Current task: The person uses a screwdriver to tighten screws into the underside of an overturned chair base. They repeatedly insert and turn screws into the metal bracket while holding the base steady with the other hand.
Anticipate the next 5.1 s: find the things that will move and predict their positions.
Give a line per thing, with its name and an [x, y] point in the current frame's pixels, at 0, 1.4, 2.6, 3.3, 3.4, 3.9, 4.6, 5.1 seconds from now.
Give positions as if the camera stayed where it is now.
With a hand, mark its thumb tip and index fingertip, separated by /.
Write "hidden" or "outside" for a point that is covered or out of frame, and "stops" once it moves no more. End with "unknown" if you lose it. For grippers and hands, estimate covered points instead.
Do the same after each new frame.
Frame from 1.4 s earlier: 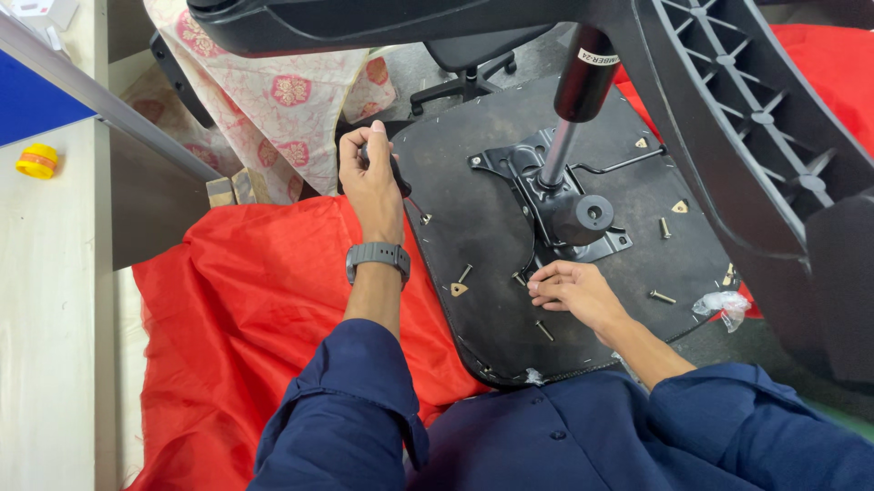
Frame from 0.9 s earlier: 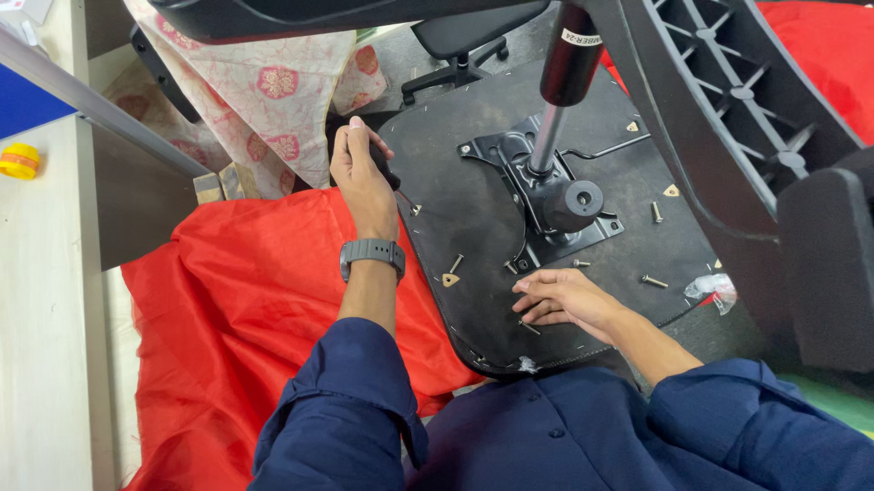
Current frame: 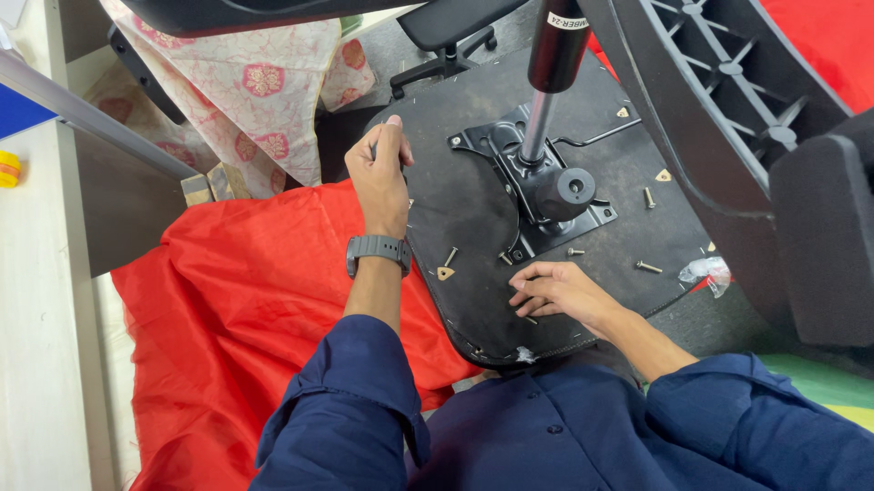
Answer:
black-handled screwdriver: [399, 166] [392, 168] [381, 169] [380, 168] [380, 168] [381, 168] [381, 172] [383, 176]
left hand: [393, 119]/[402, 162] [416, 125]/[406, 169] [389, 119]/[385, 155] [385, 114]/[385, 155] [386, 114]/[387, 153] [385, 113]/[390, 155] [380, 115]/[385, 158] [376, 124]/[382, 165]
right hand: [519, 283]/[514, 288] [521, 287]/[514, 289] [522, 288]/[515, 291] [522, 288]/[518, 292] [522, 288]/[517, 292] [527, 311]/[526, 295] [527, 322]/[531, 311] [525, 315]/[532, 311]

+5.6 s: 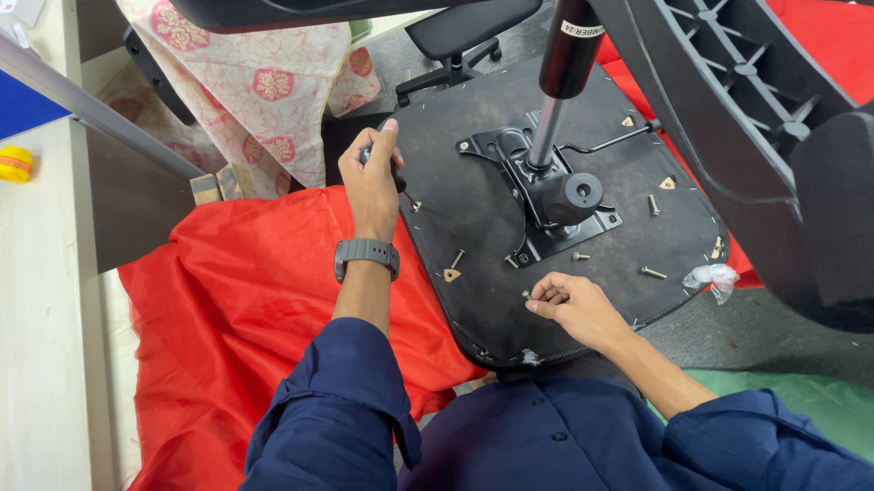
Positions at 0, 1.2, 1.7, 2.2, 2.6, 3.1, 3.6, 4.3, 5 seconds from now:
black-handled screwdriver: [392, 175] [390, 157] [403, 169] [406, 162] [400, 158] [401, 155] [401, 162] [401, 172] [398, 158]
left hand: [389, 122]/[391, 162] [388, 110]/[391, 126] [398, 126]/[404, 153] [389, 98]/[401, 131] [396, 105]/[396, 135] [401, 105]/[408, 142] [390, 98]/[408, 126] [390, 125]/[396, 155] [366, 91]/[393, 126]
right hand: [528, 305]/[534, 302] [525, 297]/[530, 285] stops

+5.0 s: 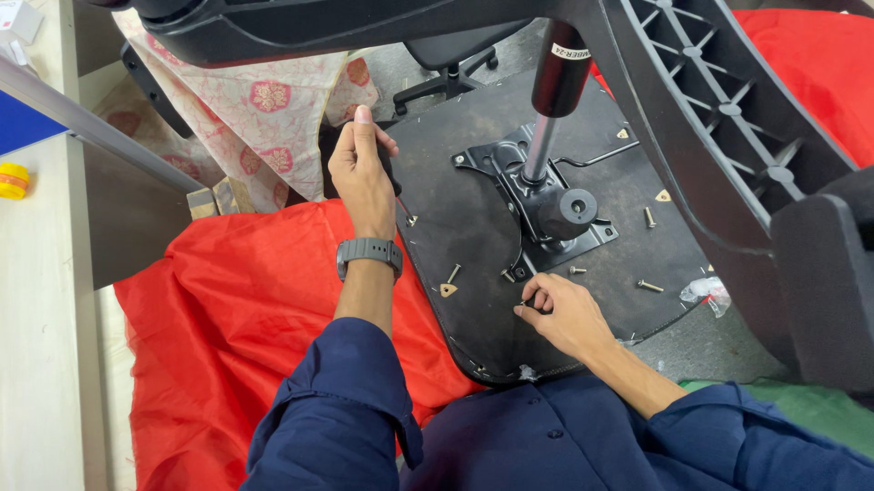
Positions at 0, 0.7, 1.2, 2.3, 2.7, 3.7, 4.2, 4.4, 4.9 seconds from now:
left hand: [357, 113]/[384, 145] [366, 111]/[378, 138] [338, 113]/[377, 164] [363, 108]/[387, 148] [358, 111]/[377, 162] [360, 106]/[382, 153] [346, 110]/[368, 129] [332, 109]/[364, 124] [346, 110]/[378, 159]

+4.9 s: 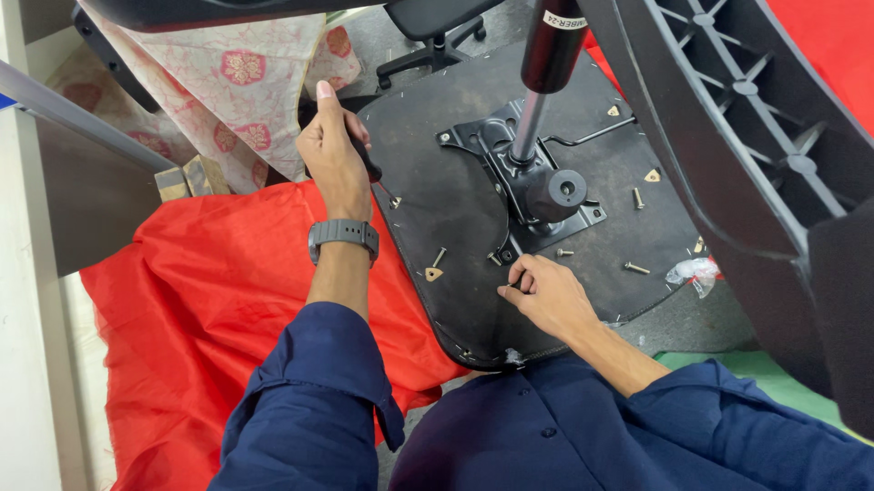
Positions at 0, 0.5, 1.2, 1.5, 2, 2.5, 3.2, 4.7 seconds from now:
silver screw: [509, 285] [516, 302] stops
left hand: [320, 88]/[356, 142] [328, 90]/[359, 125] [350, 87]/[376, 148] [361, 86]/[370, 132] [358, 84]/[374, 134] [338, 80]/[367, 115] [343, 75]/[363, 122] [321, 81]/[354, 115]

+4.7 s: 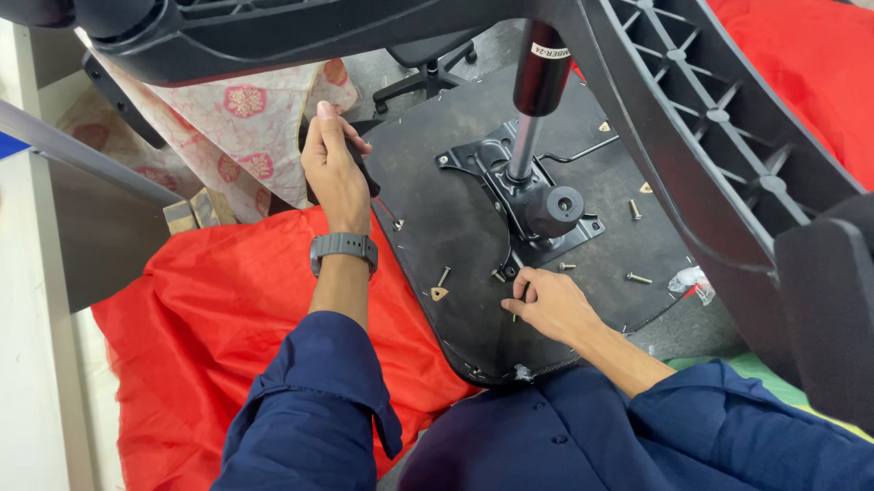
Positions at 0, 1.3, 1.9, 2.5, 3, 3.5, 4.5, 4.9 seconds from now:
left hand: [320, 107]/[353, 138] [346, 122]/[375, 163] [356, 121]/[363, 151] [357, 118]/[370, 153] [358, 118]/[357, 146] [338, 125]/[365, 142] [353, 129]/[362, 148] [371, 129]/[381, 155]

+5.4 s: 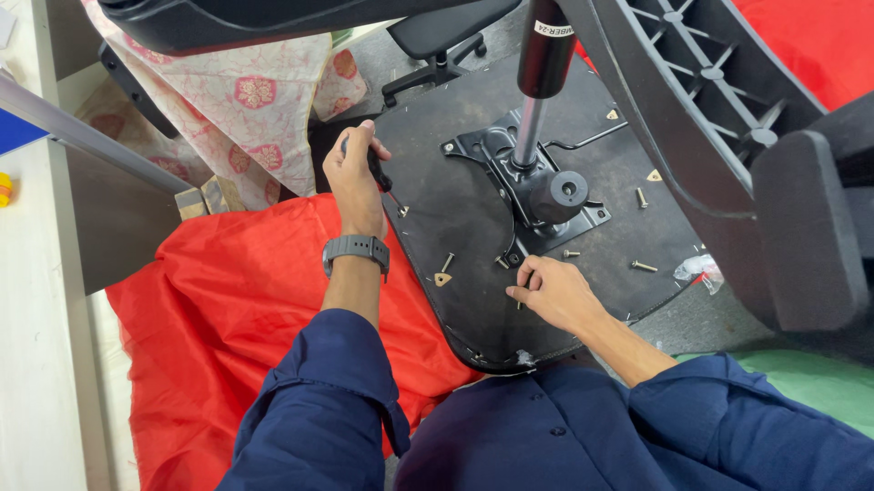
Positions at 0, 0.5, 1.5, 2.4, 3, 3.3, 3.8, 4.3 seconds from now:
left hand: [366, 124]/[376, 154] [357, 112]/[368, 140] [369, 121]/[379, 150] [356, 96]/[379, 133] [365, 104]/[369, 136] [350, 103]/[371, 135] [370, 117]/[380, 154] [363, 107]/[371, 138]

